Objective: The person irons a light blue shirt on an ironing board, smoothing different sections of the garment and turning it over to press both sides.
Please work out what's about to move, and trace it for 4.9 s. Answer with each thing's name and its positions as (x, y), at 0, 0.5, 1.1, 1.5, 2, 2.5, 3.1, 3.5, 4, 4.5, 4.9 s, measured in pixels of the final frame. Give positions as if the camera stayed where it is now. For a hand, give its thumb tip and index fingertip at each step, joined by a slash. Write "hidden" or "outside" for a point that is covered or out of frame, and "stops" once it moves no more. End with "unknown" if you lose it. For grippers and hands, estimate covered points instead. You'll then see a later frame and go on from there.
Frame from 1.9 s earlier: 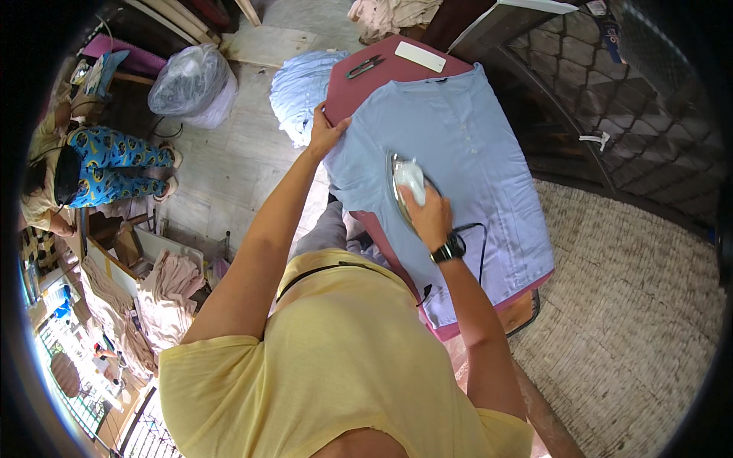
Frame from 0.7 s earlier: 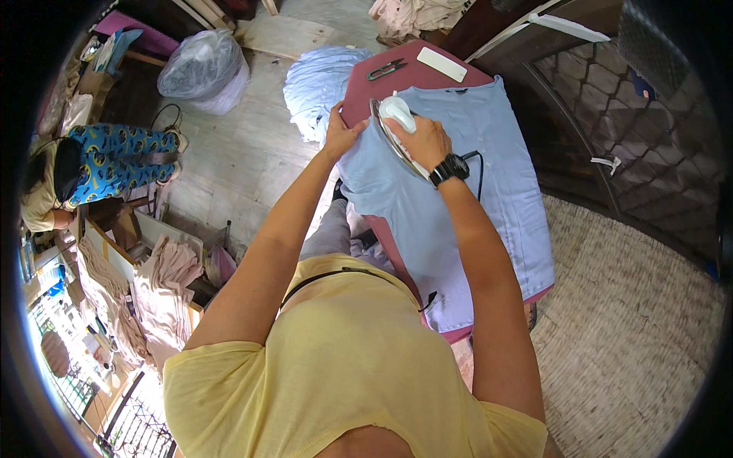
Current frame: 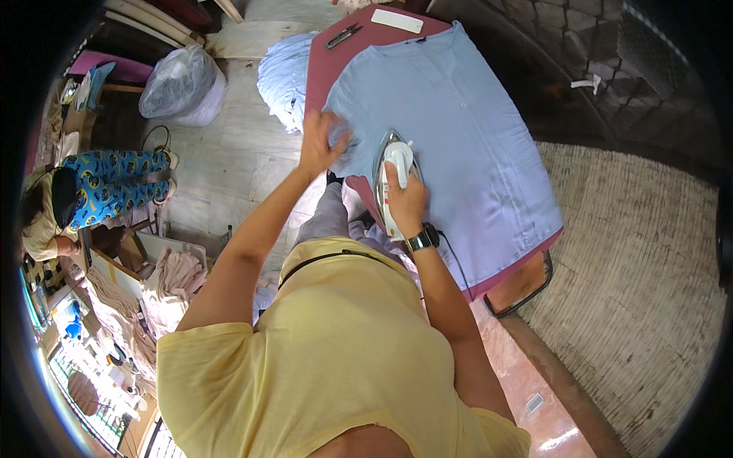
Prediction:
white electric iron: (396, 177) (393, 181) (399, 122) (383, 86) (434, 99) (440, 101) (432, 97) (433, 95) (424, 94) (421, 95) (418, 93)
light blue shirt: (449, 147) (447, 155) (452, 141) (441, 141) (443, 142) (441, 135) stops
left hand: (347, 136)/(337, 121) (348, 170)/(349, 168) (353, 164)/(348, 161) (339, 97)/(337, 92) (368, 55)/(361, 49) (403, 77)/(414, 66) (387, 85)/(405, 71) (383, 80)/(400, 66) (378, 77)/(395, 64) stops
right hand: (390, 161)/(396, 165) (388, 160)/(386, 171) (388, 102)/(405, 114) (369, 68)/(390, 77) (432, 70)/(441, 94) (437, 71)/(447, 94) (428, 70)/(438, 91) (428, 69)/(439, 91) (418, 68)/(431, 89) (416, 69)/(426, 90) (411, 68)/(421, 90)

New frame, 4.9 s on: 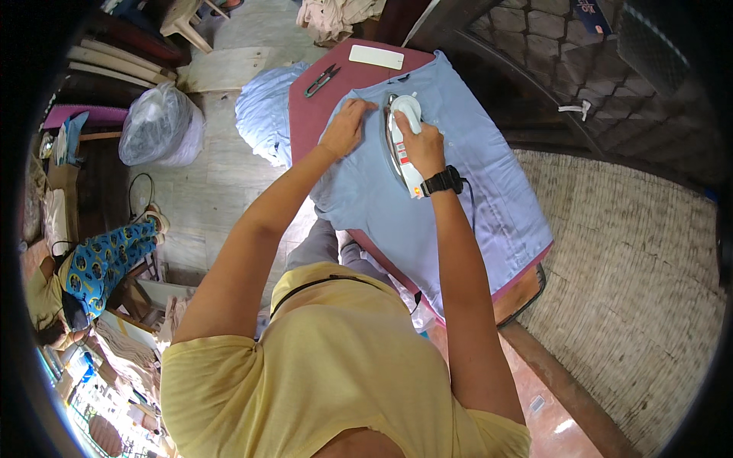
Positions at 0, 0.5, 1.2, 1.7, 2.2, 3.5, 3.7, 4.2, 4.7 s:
white electric iron: (404, 140) (400, 144) (421, 144) (429, 141) (455, 110) (444, 100) (441, 98) (450, 105) (400, 134)
left hand: (361, 119)/(374, 107) (352, 98)/(341, 92) (379, 121)/(392, 107) (388, 127)/(397, 109) (390, 128)/(392, 108) (357, 96)/(345, 98) stops
right hand: (396, 116)/(407, 133) (406, 115)/(406, 135) (422, 115)/(428, 132) (425, 112)/(435, 131) (454, 88)/(466, 104) (446, 87)/(454, 95) (442, 86)/(451, 94) (453, 84)/(465, 102) (393, 112)/(408, 131)

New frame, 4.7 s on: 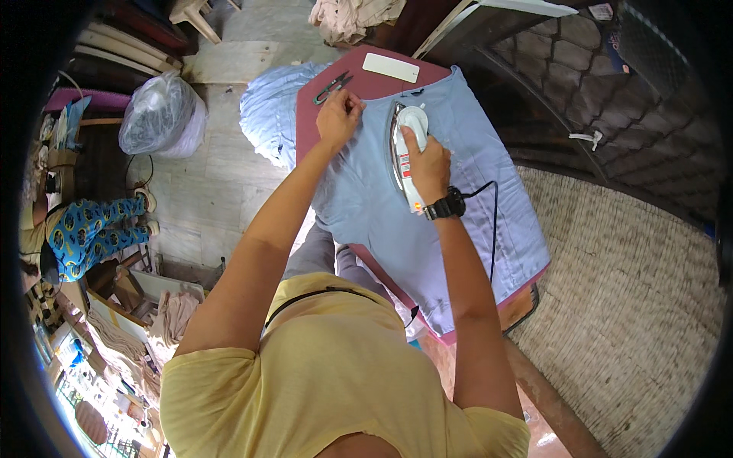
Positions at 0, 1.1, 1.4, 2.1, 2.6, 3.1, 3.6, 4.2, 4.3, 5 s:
white electric iron: (410, 151) (421, 221) (362, 141) (469, 296) (462, 242) (481, 278) (436, 217) (426, 205) (463, 244) (414, 245)
light blue shirt: (435, 192) (448, 197) (455, 210) (459, 224) (465, 223) (455, 229) (446, 200) (447, 199) (440, 205) (436, 204)
left hand: (363, 104)/(355, 104) (339, 131)/(327, 131) (292, 118)/(293, 115) (399, 203)/(410, 181) (396, 200)/(409, 179) (395, 197)/(406, 173) (341, 140)/(324, 123) (352, 141)/(344, 128) (349, 134)/(338, 121) (339, 121)/(324, 117)
right hand: (405, 128)/(418, 148) (409, 221)/(421, 220) (340, 140)/(358, 142) (467, 294)/(469, 298) (471, 233)/(457, 242) (488, 274)/(485, 276) (453, 207)/(446, 218) (440, 201)/(436, 207) (472, 249)/(472, 254) (415, 249)/(415, 252)

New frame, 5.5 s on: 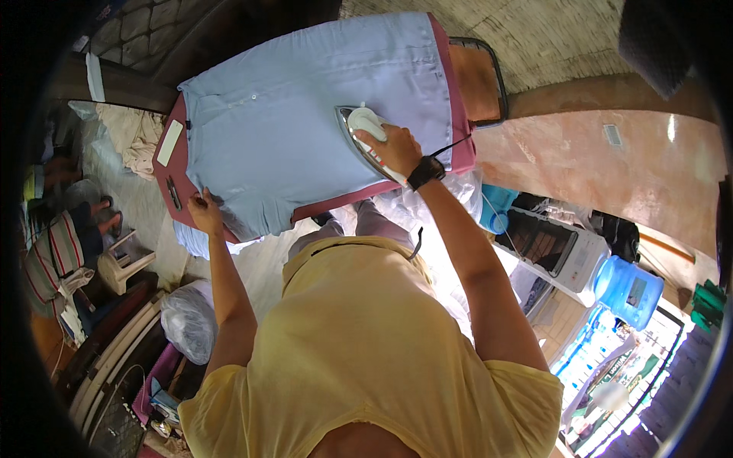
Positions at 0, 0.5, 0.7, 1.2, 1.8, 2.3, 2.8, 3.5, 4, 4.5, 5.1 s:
white electric iron: (370, 140) (372, 147) (375, 152) (439, 143) (453, 143) (482, 86) (479, 87) (485, 90) stops
light blue shirt: (312, 120) (311, 119) (316, 118) (315, 117) (318, 116) (326, 108) (315, 123) (315, 113) (318, 140) (315, 152) (322, 134)
left hand: (206, 187)/(201, 197) (319, 167)/(315, 149) (337, 169)/(335, 149) (392, 200)/(407, 173) (389, 203)/(404, 176) (277, 180)/(264, 170) (212, 212)/(204, 216) (209, 197)/(211, 201) (226, 265)/(229, 265) (225, 251)/(214, 251) (252, 97)/(258, 79)
right hand: (362, 133)/(377, 134) (366, 142)/(381, 145) (369, 142)/(385, 145) (437, 133)/(446, 136) (447, 128)/(461, 119) (481, 63)/(486, 77) (476, 71)/(493, 74) (444, 138)/(456, 135) (480, 181)/(485, 181) (454, 173)/(463, 163) (403, 66)/(411, 61)

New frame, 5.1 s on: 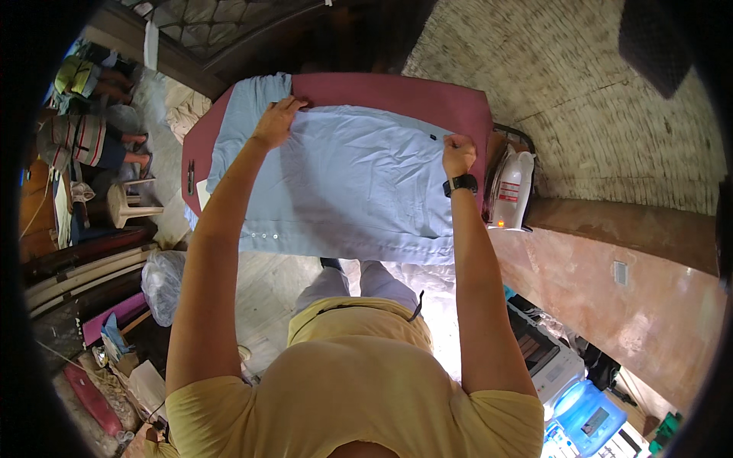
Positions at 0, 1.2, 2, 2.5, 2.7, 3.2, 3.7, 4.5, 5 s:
white electric iron: (511, 188) (511, 188) (511, 188) (511, 188) (511, 188) (511, 188) (511, 188) (477, 188) (460, 149)
light blue shirt: (344, 177) (352, 185) (360, 186) (357, 186) (344, 179) (352, 183) (338, 183) (353, 187) (352, 184)
left hand: (290, 119)/(301, 104) (302, 92)/(296, 86) (449, 118)/(447, 114) (455, 117)/(449, 109) (439, 101)/(436, 95) (315, 102)/(307, 95) (447, 160)/(458, 141) (450, 114)/(457, 117) (425, 107)/(421, 101)
right hand: (441, 138)/(451, 135) (451, 118)/(463, 116) (446, 232)/(456, 231) (457, 206)/(466, 201) (439, 141)/(443, 129) (444, 120)/(449, 111) (468, 116)/(475, 114) (477, 174)/(493, 178) (458, 129)/(472, 144)

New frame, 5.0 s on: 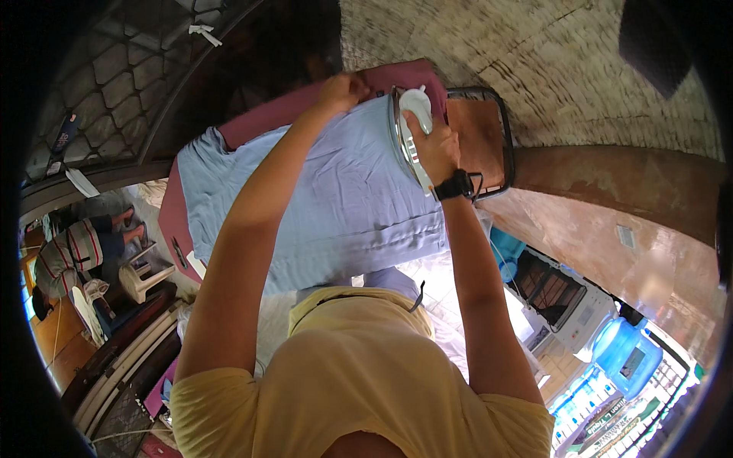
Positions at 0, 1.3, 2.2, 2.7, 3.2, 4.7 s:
white electric iron: (417, 135) (330, 125) (256, 139) (413, 108) (278, 150) (198, 222)
light blue shirt: (326, 197) (306, 202) (301, 202) (314, 199) (294, 209) (290, 217)
left hand: (367, 98)/(361, 92) (245, 147)/(235, 146) (226, 141)/(226, 138) (228, 141)/(225, 139) (221, 147)/(214, 141) (204, 245)/(195, 236)
right hand: (405, 116)/(428, 124) (310, 140)/(333, 113) (234, 142)/(265, 127) (414, 88)/(425, 92) (264, 162)/(288, 131) (187, 236)/(204, 207)

